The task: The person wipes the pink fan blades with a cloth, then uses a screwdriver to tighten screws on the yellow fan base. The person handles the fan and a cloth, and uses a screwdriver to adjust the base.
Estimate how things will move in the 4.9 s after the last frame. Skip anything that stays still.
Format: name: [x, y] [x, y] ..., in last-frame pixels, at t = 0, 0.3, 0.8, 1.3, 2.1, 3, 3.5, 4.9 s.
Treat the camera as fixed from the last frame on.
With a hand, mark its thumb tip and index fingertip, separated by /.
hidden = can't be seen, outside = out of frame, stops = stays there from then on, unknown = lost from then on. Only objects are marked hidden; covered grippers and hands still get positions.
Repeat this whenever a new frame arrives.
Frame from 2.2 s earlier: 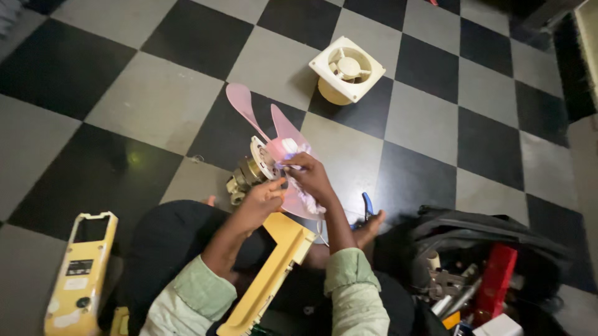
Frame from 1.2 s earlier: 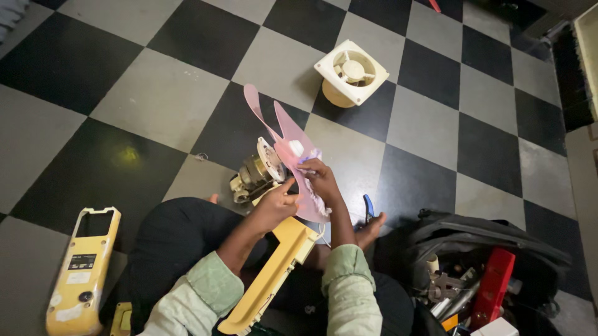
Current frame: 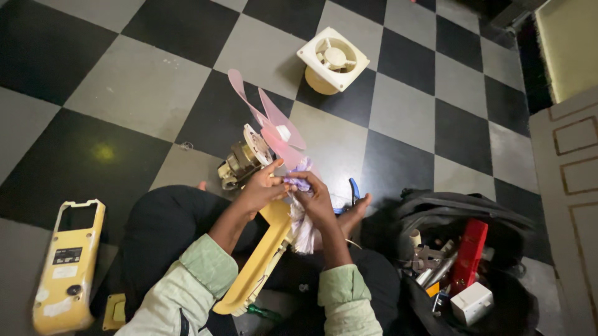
purple and white cloth: [301, 191] [289, 174] [305, 169] [312, 167] [298, 160] [345, 183] [288, 138] [291, 158]
left hand: [287, 185]/[281, 161] [282, 194]/[278, 163] [286, 192]/[282, 162] [286, 190]/[286, 163] [284, 186]/[284, 161] [274, 177]/[275, 157] [275, 178]/[276, 154] [276, 168]/[262, 147]
right hand: [291, 189]/[290, 176] [286, 167]/[284, 155] [299, 158]/[300, 152] [308, 157]/[307, 152] [292, 160]/[288, 152] [350, 168]/[358, 169] [286, 157]/[287, 144] [300, 177]/[292, 167]

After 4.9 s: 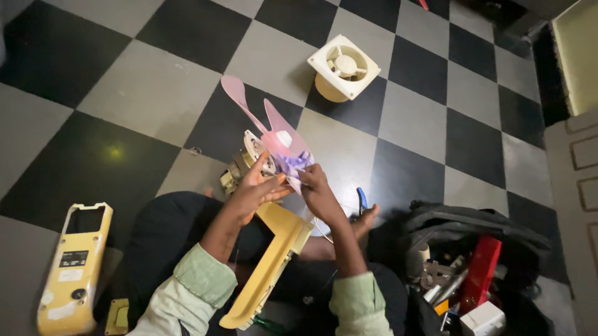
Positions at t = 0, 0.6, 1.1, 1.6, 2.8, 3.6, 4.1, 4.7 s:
purple and white cloth: [295, 166] [298, 185] [300, 206] [311, 249] [312, 179] [278, 127] [261, 104] [251, 106]
left hand: [280, 177]/[267, 154] [285, 192]/[269, 157] [282, 179]/[275, 171] [286, 183]/[287, 180] [280, 188]/[279, 180] [282, 196]/[282, 183] [284, 192]/[284, 178] [287, 191]/[284, 177]
right hand: [304, 186]/[296, 175] [308, 203]/[299, 191] [307, 214]/[301, 213] [338, 244]/[320, 247] [319, 198]/[316, 183] [285, 148]/[278, 136] [269, 128]/[264, 113] [264, 123]/[253, 111]

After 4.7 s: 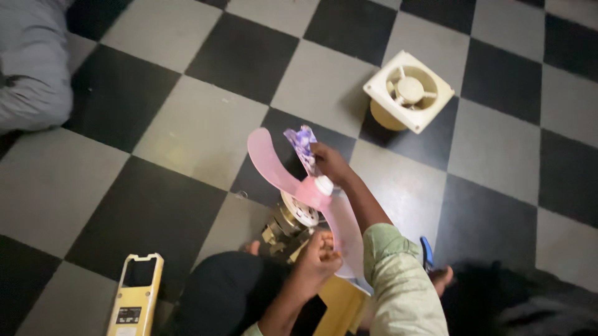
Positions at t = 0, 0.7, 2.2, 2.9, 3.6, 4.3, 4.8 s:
purple and white cloth: [302, 145] [329, 149] [290, 146] [329, 150] [329, 151] [298, 153] [331, 182]
right hand: [315, 163]/[304, 150] [332, 169]/[332, 160] [297, 155]/[294, 148] [322, 167]/[322, 162] [340, 145]/[339, 139] [308, 159]/[297, 153] [344, 188]/[337, 186]

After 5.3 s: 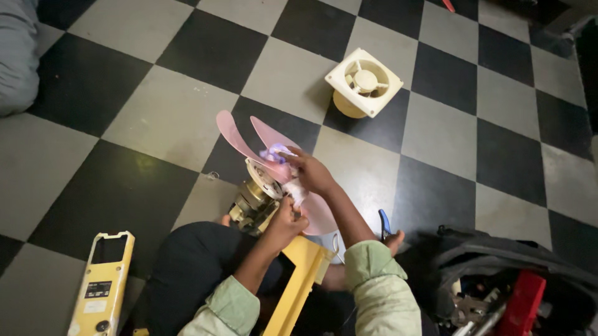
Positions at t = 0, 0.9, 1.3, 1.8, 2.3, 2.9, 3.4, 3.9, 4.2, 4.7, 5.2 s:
purple and white cloth: [279, 159] [280, 155] [293, 164] [281, 203] [287, 192] [250, 176] [257, 171] [265, 176] [270, 196] [277, 201] [283, 206]
left hand: [306, 218]/[301, 206] [304, 219]/[299, 204] [302, 216]/[297, 203] [307, 215]/[307, 210] [308, 218]/[305, 204] [297, 220]/[298, 208] [300, 217]/[302, 209] [297, 215]/[296, 204] [292, 211]/[291, 203] [286, 207]/[282, 196] [300, 215]/[297, 200]
right hand: [294, 176]/[281, 155] [289, 169]/[283, 147] [301, 168]/[295, 161] [291, 191]/[291, 186] [294, 193]/[291, 181] [263, 195]/[254, 181] [262, 184]/[268, 176] [272, 188]/[276, 182] [278, 191]/[282, 192] [290, 188]/[291, 189] [306, 192]/[305, 191]

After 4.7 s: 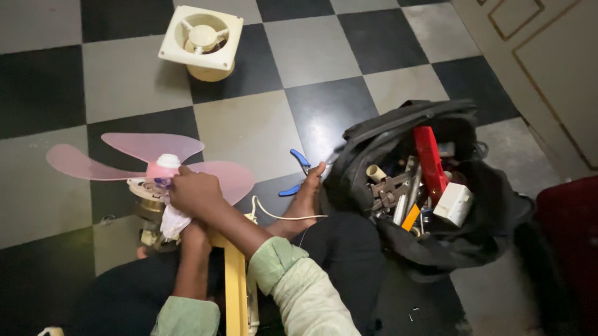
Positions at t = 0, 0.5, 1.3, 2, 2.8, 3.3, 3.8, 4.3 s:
yellow fan with pink blades: [198, 229] [201, 233] [195, 220] [190, 218] stops
purple and white cloth: [171, 210] [179, 211] [249, 184] [257, 227] [237, 217] [271, 264] [246, 230] [245, 187]
left hand: [200, 205]/[193, 198] [213, 205]/[204, 193] [200, 199]/[198, 191] [197, 200]/[195, 191] [199, 200]/[197, 193] [192, 200]/[193, 192] [195, 200]/[196, 192] [191, 202]/[186, 189]
right hand: [174, 191]/[180, 190] [191, 184]/[195, 183] [259, 184]/[257, 168] [257, 223]/[255, 207] [244, 223]/[232, 206] [262, 246]/[248, 243] [241, 225]/[226, 215] [247, 190]/[251, 177]

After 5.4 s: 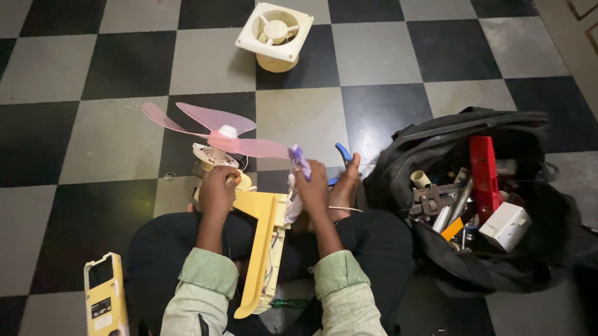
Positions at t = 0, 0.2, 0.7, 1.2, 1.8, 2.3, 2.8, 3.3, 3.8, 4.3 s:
yellow fan with pink blades: [237, 189] [239, 192] [243, 191] [244, 190] [243, 189] [240, 188] [235, 195] [232, 189] [229, 187] [280, 187]
purple and white cloth: [297, 173] [309, 159] [302, 191] [306, 174] [289, 184] [296, 186] [310, 147] [307, 152] [335, 136] [357, 111]
left hand: [236, 181]/[236, 175] [233, 180]/[237, 175] [244, 184]/[242, 174] [253, 188]/[245, 176] [252, 189]/[245, 177] [252, 195]/[245, 179] [274, 241]/[241, 208] [279, 241]/[255, 220] [239, 251]/[243, 229] [260, 268]/[276, 237]
right hand: [300, 168]/[306, 160] [318, 152]/[323, 145] [314, 176]/[312, 169] [315, 177]/[315, 163] [302, 183]/[296, 174] [305, 186]/[308, 166] [309, 148]/[336, 132] [307, 164]/[317, 142] [339, 141]/[346, 132] [342, 125]/[340, 117]

